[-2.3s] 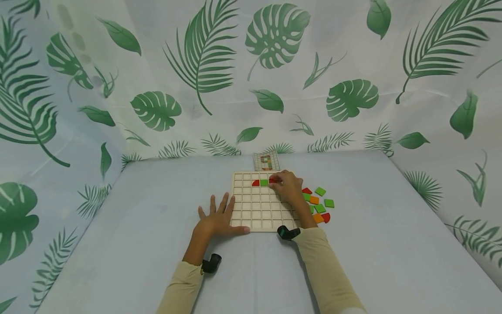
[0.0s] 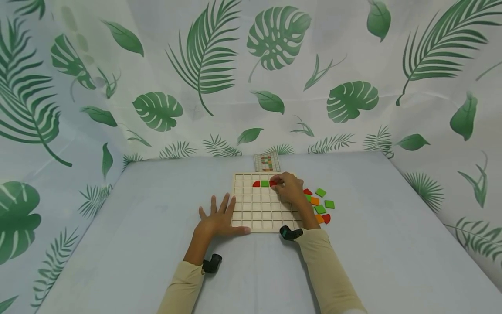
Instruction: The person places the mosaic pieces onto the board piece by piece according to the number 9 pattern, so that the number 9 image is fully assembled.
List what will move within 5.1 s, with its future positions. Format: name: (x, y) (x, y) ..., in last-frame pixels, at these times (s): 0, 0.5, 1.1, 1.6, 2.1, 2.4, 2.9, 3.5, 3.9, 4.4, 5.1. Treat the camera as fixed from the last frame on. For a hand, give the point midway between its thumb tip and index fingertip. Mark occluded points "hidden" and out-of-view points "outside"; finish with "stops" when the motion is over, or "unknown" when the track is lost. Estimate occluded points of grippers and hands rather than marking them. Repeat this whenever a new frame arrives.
right hand: (279, 183) (281, 181) (287, 178) (297, 179) (312, 181) (318, 184) (326, 190) (328, 190) (328, 189) (328, 188) (320, 186)

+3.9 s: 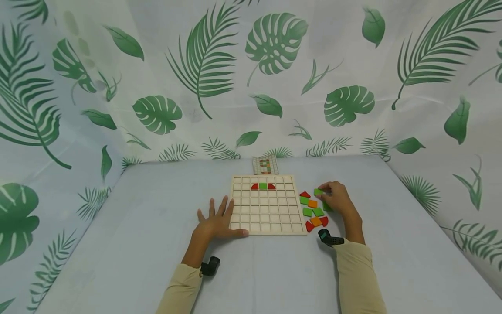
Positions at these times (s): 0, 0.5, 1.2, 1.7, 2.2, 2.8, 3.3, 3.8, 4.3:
green square mosaic piece: (318, 192) (318, 191) (310, 190) (300, 189) (287, 190) (278, 191) (272, 191) (265, 192) (261, 192)
right hand: (326, 192) (325, 190) (318, 189) (308, 189) (294, 190) (286, 190) (279, 191) (273, 191) (268, 191)

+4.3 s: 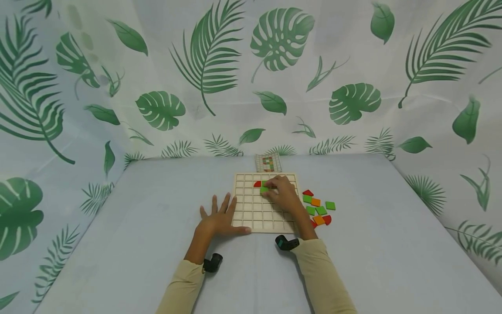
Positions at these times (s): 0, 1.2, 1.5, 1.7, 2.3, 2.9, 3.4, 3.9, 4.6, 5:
right hand: (271, 189) (265, 190) (265, 189) (265, 189) (265, 188) (268, 187) (276, 185) (290, 186) (311, 195) (313, 197)

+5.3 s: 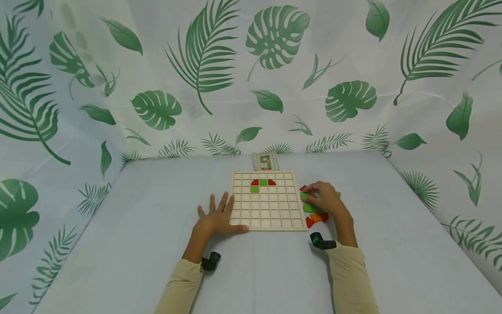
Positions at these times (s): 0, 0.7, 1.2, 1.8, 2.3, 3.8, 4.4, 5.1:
green square mosaic piece: (304, 196) (304, 195) (305, 192) (303, 189) (298, 189) (275, 188) stops
right hand: (311, 195) (311, 194) (312, 192) (310, 189) (304, 189) (282, 187) stops

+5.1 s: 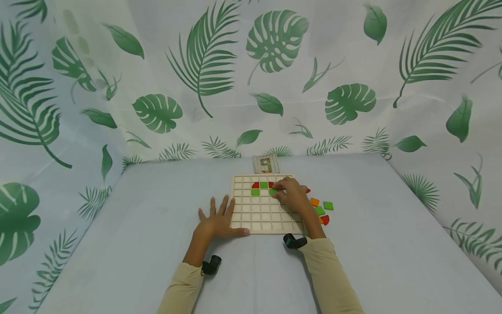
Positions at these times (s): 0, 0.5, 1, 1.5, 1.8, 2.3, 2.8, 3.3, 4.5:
right hand: (280, 191) (281, 191) (282, 191) (282, 191) (282, 191) (282, 191) (288, 188) (295, 186) (310, 189)

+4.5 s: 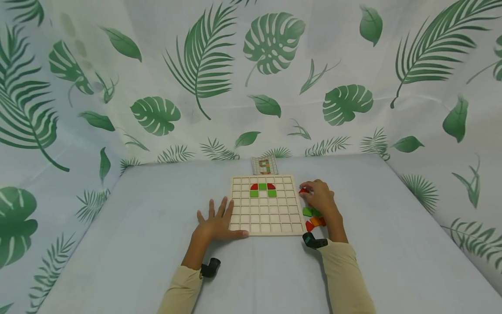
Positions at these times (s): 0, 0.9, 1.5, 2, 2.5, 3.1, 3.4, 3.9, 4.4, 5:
red quarter-circle mosaic piece: (304, 190) (304, 191) (304, 190) (302, 190) (299, 189) (284, 191) (277, 193) (267, 195) (259, 198) (254, 199)
right hand: (309, 190) (312, 191) (312, 192) (311, 192) (307, 191) (292, 193) (284, 194) (274, 196) (267, 198) (262, 200)

